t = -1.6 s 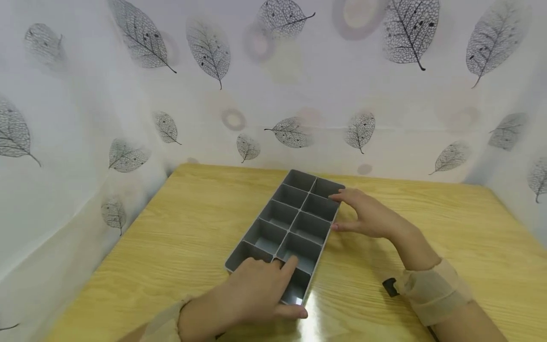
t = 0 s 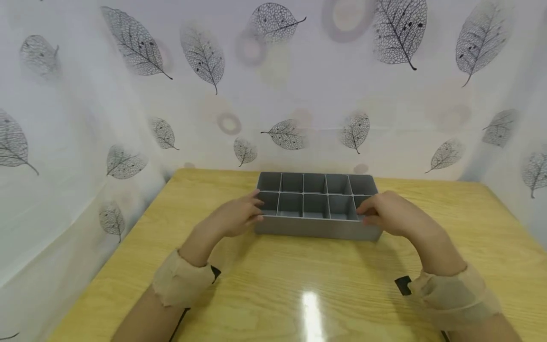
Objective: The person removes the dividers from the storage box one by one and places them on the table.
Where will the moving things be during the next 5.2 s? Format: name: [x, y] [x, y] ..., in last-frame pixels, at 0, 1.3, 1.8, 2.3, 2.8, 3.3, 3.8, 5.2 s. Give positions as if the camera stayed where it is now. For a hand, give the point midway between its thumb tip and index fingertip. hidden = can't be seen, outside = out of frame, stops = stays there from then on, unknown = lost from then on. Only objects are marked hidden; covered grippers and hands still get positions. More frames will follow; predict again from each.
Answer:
gray compartment storage box: [317, 204] [317, 192] stops
gray plastic divider: [354, 206] [352, 192] [351, 191] [352, 190] [351, 190] [351, 188] [353, 182] [355, 180]
left hand: [261, 219] [266, 210] [267, 209] [265, 209] [267, 205] stops
right hand: [358, 219] [360, 194] [360, 200] [361, 196] [358, 200] [359, 199] [361, 193] [358, 193]

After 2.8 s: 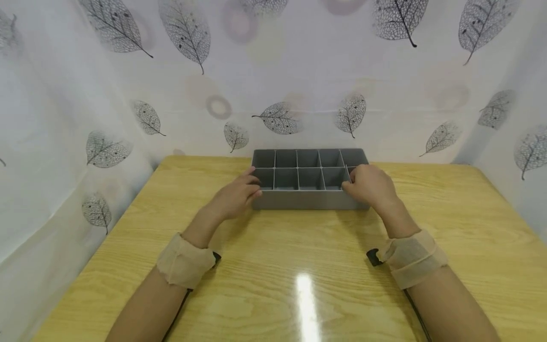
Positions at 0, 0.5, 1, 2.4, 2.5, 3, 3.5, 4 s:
gray plastic divider: [348, 178] [348, 175] [351, 169] [353, 168] stops

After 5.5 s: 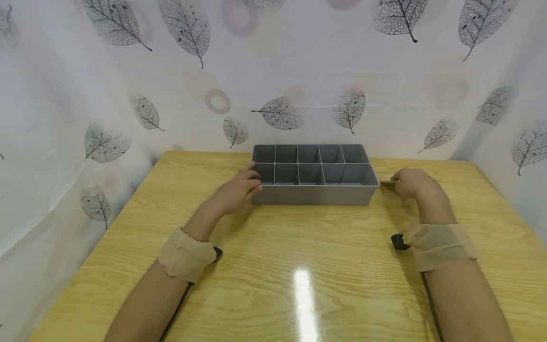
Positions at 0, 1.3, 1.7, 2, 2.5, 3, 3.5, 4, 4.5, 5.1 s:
gray compartment storage box: [312, 174] [312, 174] [312, 174] [312, 174] [312, 174] [312, 174] [312, 178] [309, 191] [307, 203] [308, 207]
gray plastic divider: [389, 182] [386, 179] [386, 174] [385, 174] [384, 170] [383, 166] stops
gray plastic divider: [342, 154] [342, 154] [342, 154] [342, 154] [342, 154] [342, 154] [342, 154] [342, 154] [342, 154] [347, 182]
left hand: [261, 188] [261, 189] [261, 189] [261, 189] [261, 189] [260, 190] [257, 194] [250, 215] [260, 196] [264, 195]
right hand: [396, 184] [385, 190] [378, 186] [387, 188] [375, 187] [376, 177] [372, 158] [348, 170] [343, 177] [345, 193]

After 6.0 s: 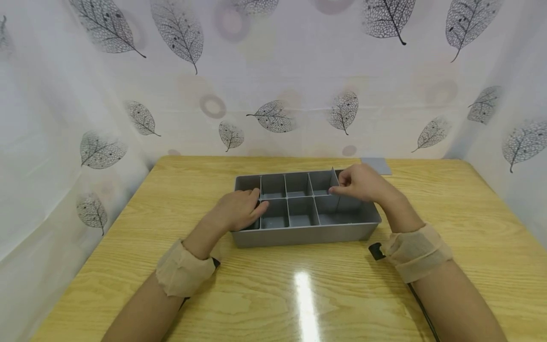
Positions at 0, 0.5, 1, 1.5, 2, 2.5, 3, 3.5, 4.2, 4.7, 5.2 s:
gray plastic divider: [335, 180] [335, 177] [336, 175] [338, 175] [338, 167] [405, 123] [399, 157] [399, 170] [397, 167] stops
right hand: [340, 191] [340, 191] [340, 190] [339, 192] [343, 183] [410, 142] [411, 161] [414, 180] [407, 172] [407, 160] [360, 157]

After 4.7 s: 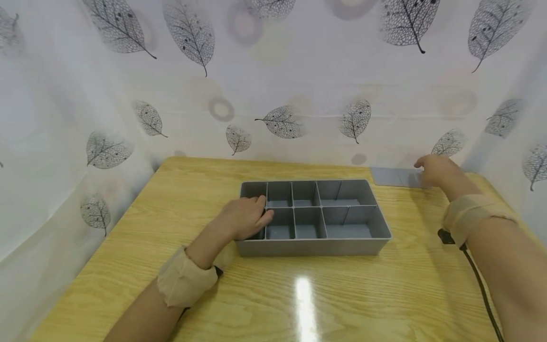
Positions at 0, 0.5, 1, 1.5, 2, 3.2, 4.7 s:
right hand: [420, 170] [372, 167] [332, 227] [329, 233] [330, 231] [329, 229] [322, 232]

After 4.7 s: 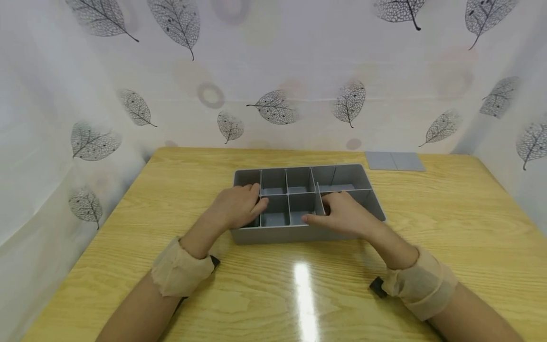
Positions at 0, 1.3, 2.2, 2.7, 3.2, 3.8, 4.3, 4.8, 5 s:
right hand: [316, 219] [310, 199] [315, 198] [314, 208] [314, 210] [314, 205] stops

